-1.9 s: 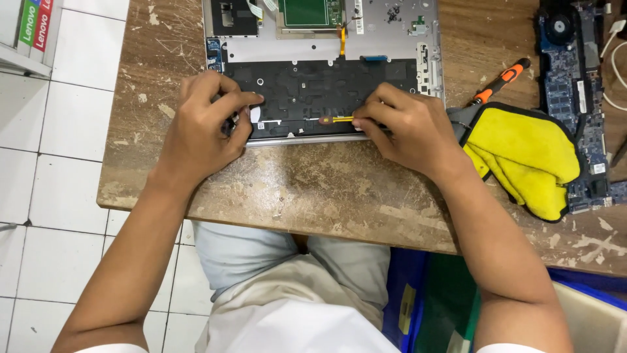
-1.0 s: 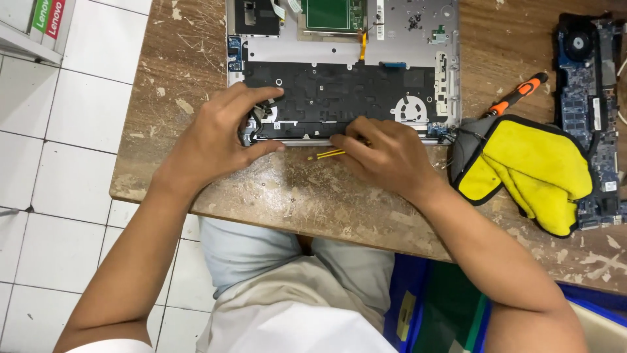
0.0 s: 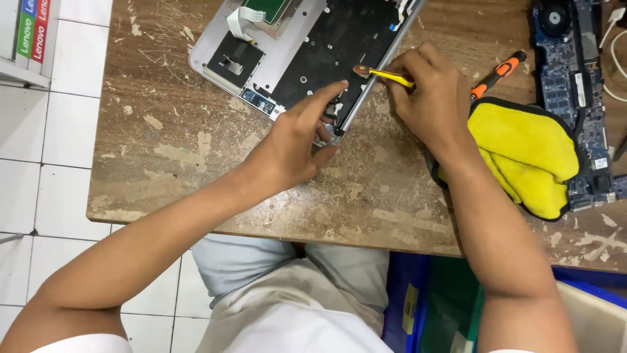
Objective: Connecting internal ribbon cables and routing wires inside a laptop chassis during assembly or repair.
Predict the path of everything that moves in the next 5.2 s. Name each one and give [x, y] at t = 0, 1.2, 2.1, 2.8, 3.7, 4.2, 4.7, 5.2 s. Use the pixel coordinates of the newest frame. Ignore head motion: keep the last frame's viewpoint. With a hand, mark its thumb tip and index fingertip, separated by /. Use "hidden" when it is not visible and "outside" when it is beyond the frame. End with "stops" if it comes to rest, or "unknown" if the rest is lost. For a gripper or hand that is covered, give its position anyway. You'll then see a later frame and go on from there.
yellow and red toothbrush: [397, 78] [428, 84] [440, 111] [429, 109] [433, 105] [430, 104] [439, 106] [431, 103]
left hand: [331, 153]/[342, 85] [377, 107]/[395, 85] [384, 109]/[380, 117] [391, 119]/[396, 98] [397, 110]/[392, 79] stops
right hand: [394, 78]/[393, 72] [398, 80]/[408, 78] [408, 114]/[403, 100] [395, 114]/[397, 102] [396, 108]/[401, 102] [392, 107]/[399, 97] [400, 110]/[403, 108] [397, 111]/[401, 102]

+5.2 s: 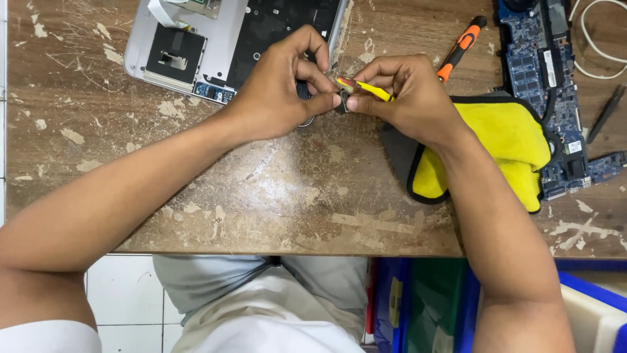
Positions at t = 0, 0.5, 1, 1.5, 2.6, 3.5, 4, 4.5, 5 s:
yellow and red toothbrush: [381, 93] [397, 82] [387, 98] [389, 104] [388, 96] [386, 97] [381, 104] [385, 115] [386, 99]
black cable with connector: [343, 100] [343, 103] [342, 113] [343, 115] [346, 108] [340, 103] [341, 107] [339, 109] [338, 113]
left hand: [340, 103]/[328, 71] [339, 104]/[323, 73] [338, 112]/[325, 80] [335, 114]/[325, 86] [337, 111]/[318, 88] [333, 106]/[313, 84] [334, 109]/[313, 87] stops
right hand: [345, 105]/[349, 94] [370, 71]/[396, 105] [351, 108]/[387, 109] [354, 117]/[393, 114] [355, 106]/[388, 103] [358, 107]/[376, 103] [352, 110]/[377, 109] [358, 121]/[384, 121] [359, 110]/[382, 104]

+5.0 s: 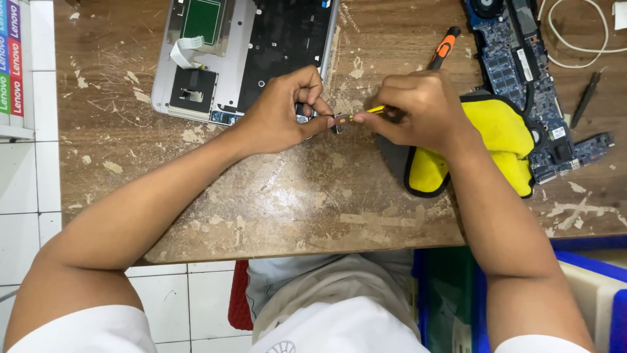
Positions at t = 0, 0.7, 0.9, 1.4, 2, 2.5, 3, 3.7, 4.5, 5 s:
yellow and red toothbrush: [377, 109] [375, 111] [378, 121] [376, 111] [376, 125] [375, 113] [370, 119] [368, 147] [366, 153] [362, 142]
black cable with connector: [337, 125] [337, 123] [337, 122] [337, 122] [338, 122] [338, 121] [334, 106] stops
left hand: [332, 125]/[312, 108] [330, 125]/[311, 107] [331, 124]/[311, 107] [330, 123]/[312, 106] [331, 124]/[313, 107] [331, 122]/[312, 106] [323, 111]/[312, 98] [332, 118]/[324, 97] [331, 115]/[319, 91] [332, 114]/[319, 87]
right hand: [354, 120]/[374, 113] [352, 123]/[370, 115] [354, 130]/[378, 125] [354, 124]/[370, 116] [353, 137]/[379, 132] [353, 124]/[368, 118] [356, 119]/[368, 136] [352, 141]/[356, 147] [346, 144]/[355, 156] [343, 130]/[348, 140]

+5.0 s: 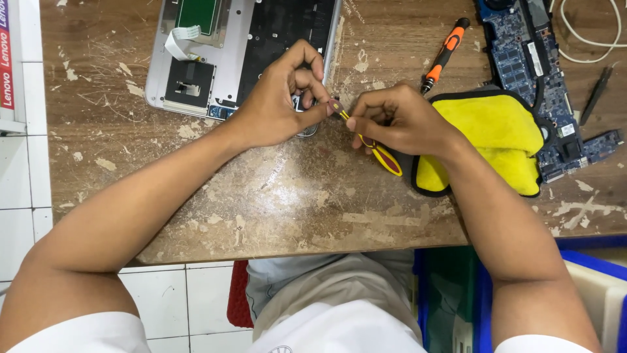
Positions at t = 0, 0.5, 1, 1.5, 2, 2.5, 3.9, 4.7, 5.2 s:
left hand: [335, 109]/[321, 81] [332, 112]/[323, 83] [332, 108]/[320, 81] [331, 113]/[325, 89] [332, 111]/[321, 86] [332, 117]/[327, 92] [331, 112]/[339, 89] [333, 110]/[331, 82] [333, 112]/[332, 84]
right hand: [346, 127]/[351, 137] [345, 128]/[351, 137] [347, 127]/[357, 140] [345, 126]/[355, 138] [348, 131]/[360, 144] [346, 129]/[356, 142] [347, 137]/[360, 149] [347, 128]/[359, 141] [347, 131]/[363, 142]

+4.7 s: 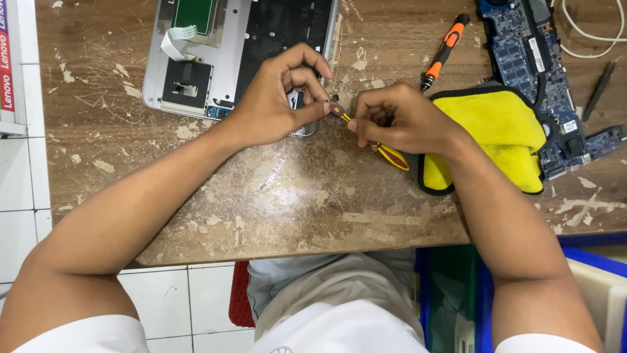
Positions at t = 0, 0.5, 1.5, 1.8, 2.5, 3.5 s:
black cable with connector: [335, 102] [336, 105] [336, 115] [336, 115] [336, 115] [334, 104]
left hand: [331, 109]/[329, 80] [331, 112]/[330, 83] [331, 116]/[336, 92] [332, 118]/[336, 93] [330, 117]/[334, 94] [331, 111]/[330, 79]

